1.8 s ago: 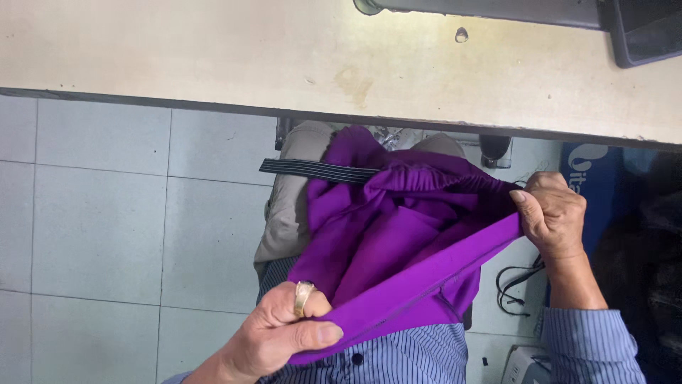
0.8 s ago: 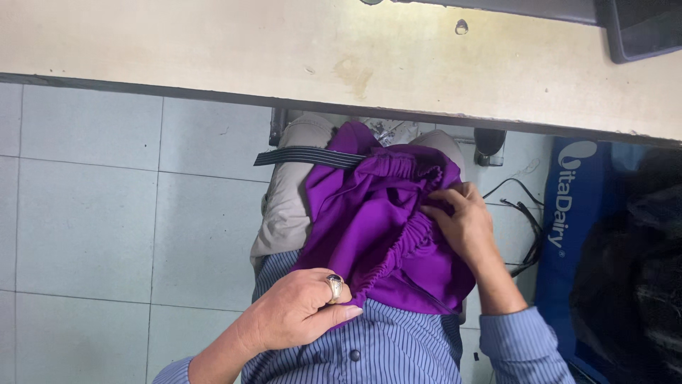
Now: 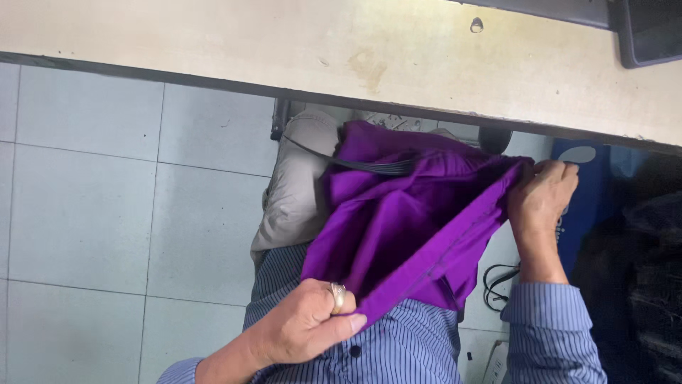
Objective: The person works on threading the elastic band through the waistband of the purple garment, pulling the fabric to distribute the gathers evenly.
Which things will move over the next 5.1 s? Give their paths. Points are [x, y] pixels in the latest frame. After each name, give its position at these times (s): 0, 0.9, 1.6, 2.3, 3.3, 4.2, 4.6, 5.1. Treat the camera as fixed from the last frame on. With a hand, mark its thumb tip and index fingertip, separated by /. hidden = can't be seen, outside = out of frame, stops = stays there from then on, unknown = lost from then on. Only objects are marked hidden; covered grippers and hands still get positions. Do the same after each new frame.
purple garment: [405, 219] [404, 231] [413, 202] [413, 207] [535, 265] [402, 271] [390, 262] [372, 268]
left hand: [366, 321]/[320, 329] [353, 332]/[300, 334] [408, 286]/[382, 284] [394, 266]/[396, 259] [432, 201]/[428, 189] [438, 262]/[437, 245] [425, 250]/[428, 234] [415, 248]/[402, 228]
right hand: [529, 168]/[542, 174] [519, 201]/[517, 231] [397, 318]/[386, 263] [414, 286]/[408, 272] [644, 255]/outside [486, 257]/[485, 269] [452, 248]/[459, 261] [425, 259]/[418, 246]

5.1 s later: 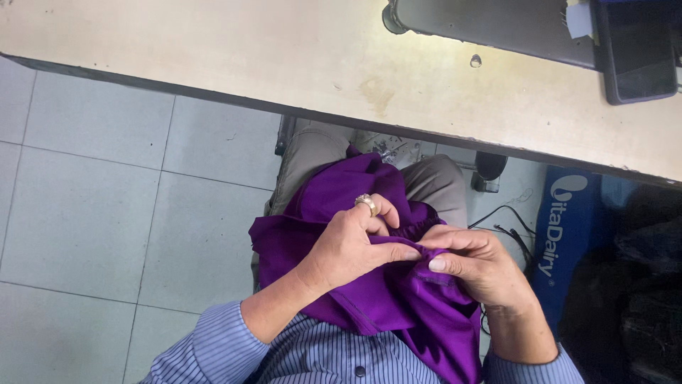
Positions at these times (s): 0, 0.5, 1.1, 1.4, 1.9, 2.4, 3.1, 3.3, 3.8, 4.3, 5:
purple garment: [373, 277] [370, 272] [368, 275] [369, 272] [370, 273] [369, 265] [373, 263] [377, 261] [378, 258] [377, 259] [366, 248]
left hand: [416, 259]/[403, 240] [399, 256]/[389, 235] [402, 261]/[407, 236] [410, 255]/[409, 245] [409, 263]/[394, 241] [393, 238]/[383, 220] [397, 233]/[394, 233] [401, 237]/[396, 232] [404, 235]/[398, 234] [405, 234]/[400, 234] [411, 267]/[409, 263]
right hand: [425, 271]/[418, 258] [447, 254]/[438, 252] [435, 263]/[431, 241] [433, 272]/[425, 238] [422, 267]/[418, 259] [422, 255]/[418, 253] [414, 258]/[416, 247] [428, 260]/[425, 253] [425, 258]/[418, 239] [416, 247]/[415, 241] [419, 282]/[421, 264]

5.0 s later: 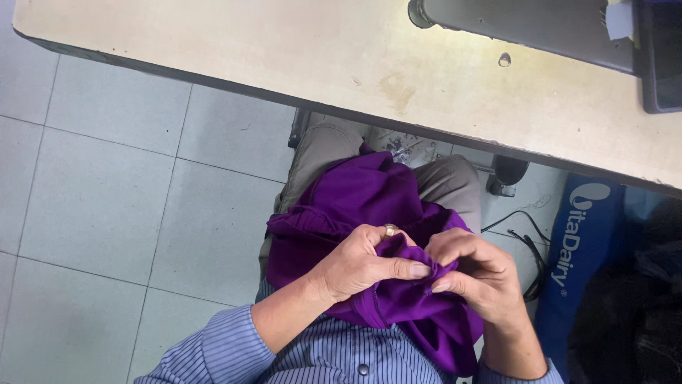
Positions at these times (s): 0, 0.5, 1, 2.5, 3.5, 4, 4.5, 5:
purple garment: [378, 251] [384, 260] [381, 271] [382, 274] [382, 270] [382, 254] [395, 259] [403, 253]
black striped elastic band: hidden hidden hidden hidden [273, 230] [275, 231] [282, 228] [287, 227]
left hand: [424, 274]/[422, 269] [392, 272]/[381, 248] [417, 265]/[405, 247] [426, 269]/[419, 247] [421, 252]/[413, 239] [425, 271]/[423, 264] [412, 236]/[407, 235] [410, 234]/[408, 230]
right hand: [432, 290]/[434, 271] [470, 287]/[470, 288] [454, 284]/[453, 284] [442, 291]/[442, 282] [443, 285]/[440, 273] [435, 288]/[432, 256] [441, 261]/[440, 261] [462, 256]/[461, 262]

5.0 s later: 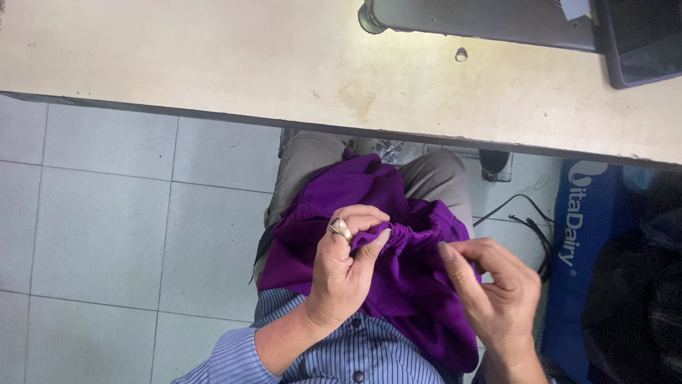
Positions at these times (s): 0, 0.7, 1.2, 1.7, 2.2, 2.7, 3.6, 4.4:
left hand: [386, 237]/[385, 232] [384, 234]/[386, 231] [383, 232]/[380, 228] [382, 227]/[380, 226] [384, 223]/[384, 228] [376, 220]/[374, 223] [377, 222]/[376, 227] [380, 222]/[378, 228]
right hand: [442, 252]/[443, 258] [432, 261]/[430, 268] [402, 255]/[410, 264] [427, 260]/[430, 254] [410, 258]/[415, 248] [423, 253]/[424, 251] [412, 247]/[406, 248] [414, 248]/[404, 247]

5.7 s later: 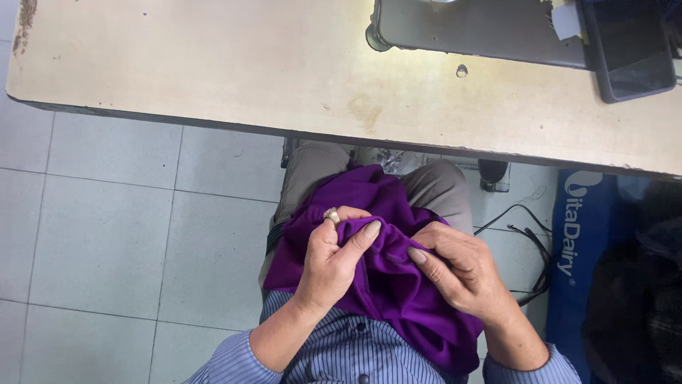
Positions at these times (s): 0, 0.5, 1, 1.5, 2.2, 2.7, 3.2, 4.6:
purple garment: [378, 258] [377, 254] [387, 263] [401, 268] [396, 269] [391, 245] [388, 234] [396, 266]
black striped elastic band: [275, 235] [275, 236] [280, 229] [303, 224] [301, 218] stops
left hand: [375, 231]/[374, 226] [379, 268]/[365, 269] [372, 281]/[332, 305] [357, 288]/[318, 308] [344, 306]/[311, 333] [364, 292]/[337, 317] [371, 290]/[343, 310] [362, 312]/[331, 330]
right hand: [414, 258]/[408, 258] [388, 270]/[385, 262] [450, 225]/[478, 249] [433, 230]/[442, 232] [473, 206]/[499, 232] [378, 239]/[391, 263] [374, 255]/[374, 261] [456, 217]/[466, 233]

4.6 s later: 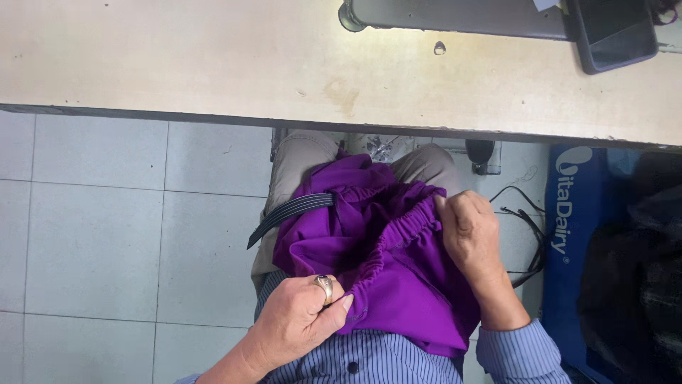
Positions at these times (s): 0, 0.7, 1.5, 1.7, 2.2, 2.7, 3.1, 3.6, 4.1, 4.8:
purple garment: [384, 254] [379, 258] [357, 263] [347, 263] [347, 235] [356, 256] [346, 258] [343, 255] [364, 248] [354, 250]
black striped elastic band: [287, 209] [291, 192] [289, 191] [290, 188] [293, 181] [285, 166] [292, 165] [290, 162] [294, 167] [294, 155]
left hand: [350, 302]/[319, 322] [315, 297]/[285, 321] [242, 282]/[231, 313] [215, 261]/[200, 296] [360, 242]/[356, 211] [307, 282]/[312, 257] [282, 268]/[288, 249] [284, 272]/[288, 257] [301, 275]/[301, 256] [340, 264]/[341, 249]
right hand: [442, 201]/[453, 217] [463, 195]/[472, 217] [442, 227]/[467, 243] [453, 224]/[473, 249] [363, 240]/[384, 263] [392, 196]/[396, 201] [338, 221]/[351, 210] [317, 238]/[329, 227] [473, 155]/[477, 165] [435, 193]/[436, 195]

